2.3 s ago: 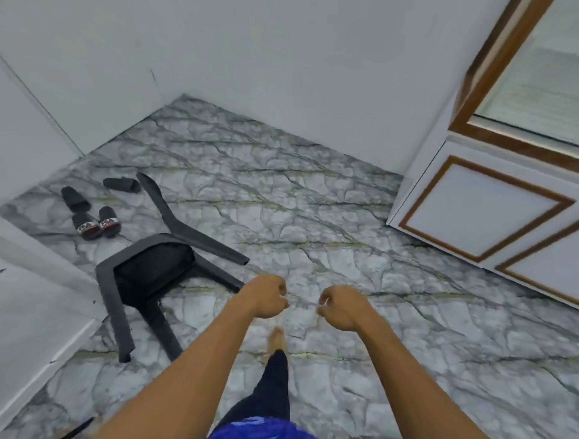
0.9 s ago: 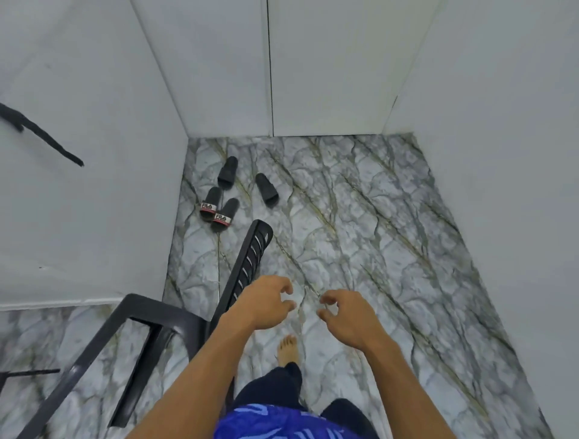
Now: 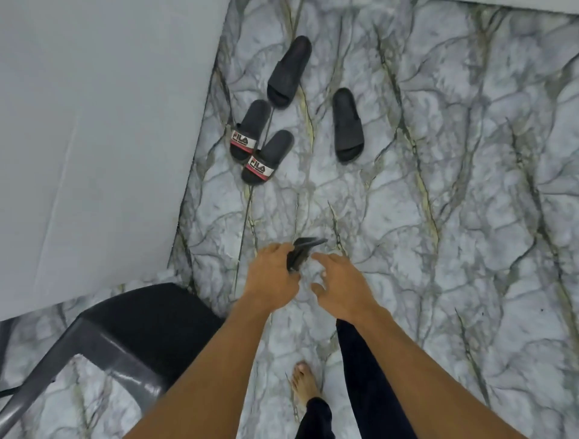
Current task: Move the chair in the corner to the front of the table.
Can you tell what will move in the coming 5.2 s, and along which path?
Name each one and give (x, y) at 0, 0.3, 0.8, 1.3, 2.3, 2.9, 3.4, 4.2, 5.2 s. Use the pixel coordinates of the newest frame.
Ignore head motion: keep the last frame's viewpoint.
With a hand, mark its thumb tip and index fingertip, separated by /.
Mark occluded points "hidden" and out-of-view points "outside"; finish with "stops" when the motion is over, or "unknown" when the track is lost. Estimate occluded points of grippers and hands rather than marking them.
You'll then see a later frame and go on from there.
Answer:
black plastic chair: (185, 339) (186, 336) (89, 411) outside outside outside outside outside outside
left hand: (297, 275)/(291, 253) (288, 272)/(293, 256) outside unknown
right hand: (311, 283)/(312, 256) (305, 276)/(310, 236) (176, 399)/(167, 340) unknown

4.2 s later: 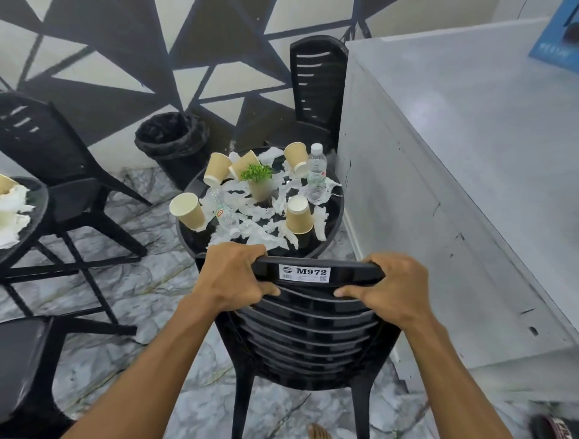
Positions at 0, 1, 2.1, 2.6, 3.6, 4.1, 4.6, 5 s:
black plastic chair: (308, 344) (284, 329) (304, 362) (291, 352) (290, 369) (291, 370) stops
left hand: (281, 289)/(254, 271) (244, 284)/(218, 276) outside outside outside outside outside outside
right hand: (334, 289)/(366, 279) (295, 271)/(312, 248) outside (335, 421)/(350, 413) outside outside outside outside

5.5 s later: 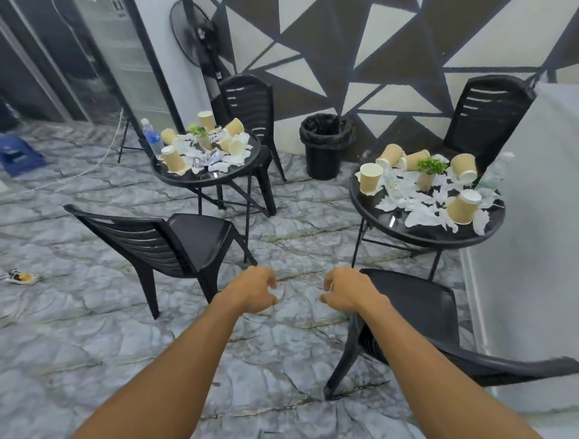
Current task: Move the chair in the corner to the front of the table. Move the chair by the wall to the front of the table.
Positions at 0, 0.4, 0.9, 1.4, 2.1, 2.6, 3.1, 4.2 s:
left hand: (279, 298)/(275, 285) (270, 252)/(266, 247) (275, 188)/(273, 186) (289, 149)/(289, 149) (332, 114)/(332, 115) (369, 95)/(369, 95) (417, 80)/(418, 82) (503, 77)/(528, 69)
right hand: (320, 296)/(330, 292) (302, 252)/(310, 252) (299, 192)/(305, 194) (308, 153)/(312, 156) (347, 114)/(349, 116) (382, 98)/(383, 101) (431, 84)/(432, 87) (491, 67)/(507, 81)

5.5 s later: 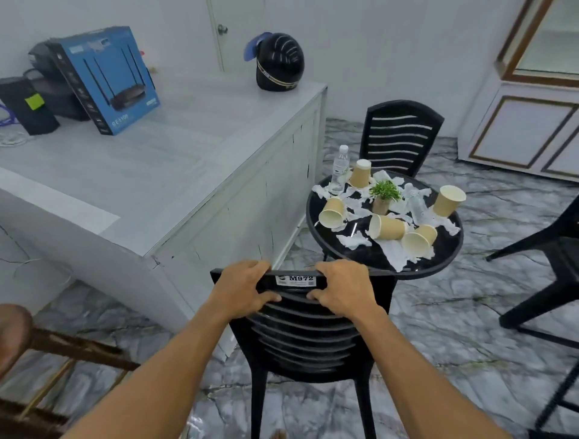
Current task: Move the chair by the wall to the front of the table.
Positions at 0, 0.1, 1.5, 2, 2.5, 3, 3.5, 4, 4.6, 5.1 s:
black plastic chair: (306, 339) (313, 334) (335, 320) (345, 321) (348, 316) (340, 326) (339, 337) (341, 339) (344, 340) (347, 340)
left hand: (282, 297)/(266, 277) (287, 284)/(271, 267) (327, 252)/(320, 233) (338, 266)/(336, 248) (348, 256)/(341, 242) (310, 310)/(297, 307) (312, 339)/(304, 334) (341, 355)/(328, 342) (347, 352)/(330, 345) (349, 353)/(332, 345)
right hand: (304, 290)/(315, 276) (310, 279)/(324, 265) (369, 263)/(395, 259) (389, 284)/(409, 276) (395, 275)/(414, 270) (374, 340)/(380, 336) (384, 364)/(388, 365) (368, 377)/(390, 374) (381, 371)/(389, 374) (385, 369)/(393, 375)

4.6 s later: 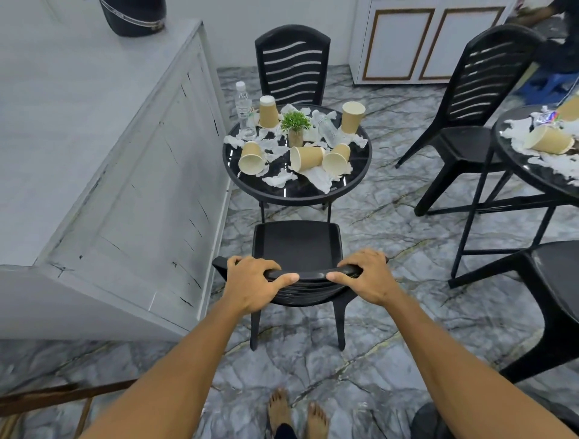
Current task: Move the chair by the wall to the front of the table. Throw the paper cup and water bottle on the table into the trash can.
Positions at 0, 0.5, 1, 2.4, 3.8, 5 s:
black plastic chair: (298, 269) (303, 266) (304, 269) (252, 306) stops
brown paper cup: (352, 117) (352, 117) (352, 117) (352, 117) (352, 112) (523, 328)
brown paper cup: (337, 159) (337, 159) (337, 159) (337, 159) (341, 150) outside
left hand: (296, 269)/(282, 272) (298, 270)/(284, 272) (302, 273)/(284, 273) (426, 195)/(424, 192) (352, 149)/(335, 140) outside
right hand: (329, 272)/(337, 274) (332, 269)/(341, 273) (329, 271)/(342, 278) (457, 199)/(455, 197) (358, 112)/(352, 95) (567, 318)/(530, 326)

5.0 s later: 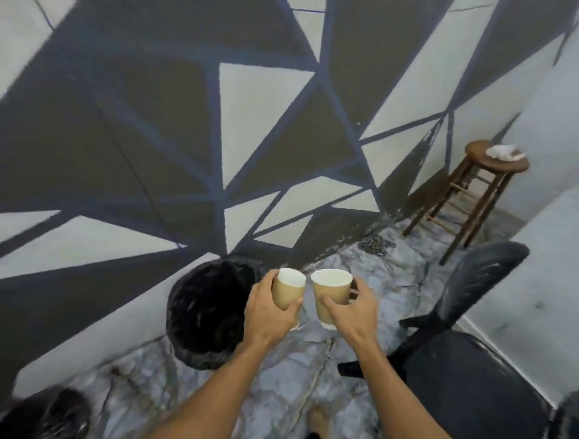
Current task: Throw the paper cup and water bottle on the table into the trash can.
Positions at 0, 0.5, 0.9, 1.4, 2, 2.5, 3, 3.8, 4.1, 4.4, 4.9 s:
brown paper cup: (331, 295) (269, 272) (252, 290) (231, 292) hidden hidden hidden hidden hidden hidden hidden
brown paper cup: (289, 291) (229, 275) (218, 293) (209, 287) (220, 270) hidden hidden hidden hidden hidden hidden
left hand: (301, 301)/(279, 271) (240, 276)/(217, 262) (229, 287)/(208, 285) (213, 286)/(194, 282) (220, 273)/(214, 262) (329, 247)/(331, 235) outside outside outside outside outside
right hand: (321, 297)/(343, 278) (262, 270)/(275, 254) (244, 285)/(255, 276) (230, 277)/(246, 268) (234, 270)/(241, 263) (363, 248)/(370, 240) outside outside outside outside outside

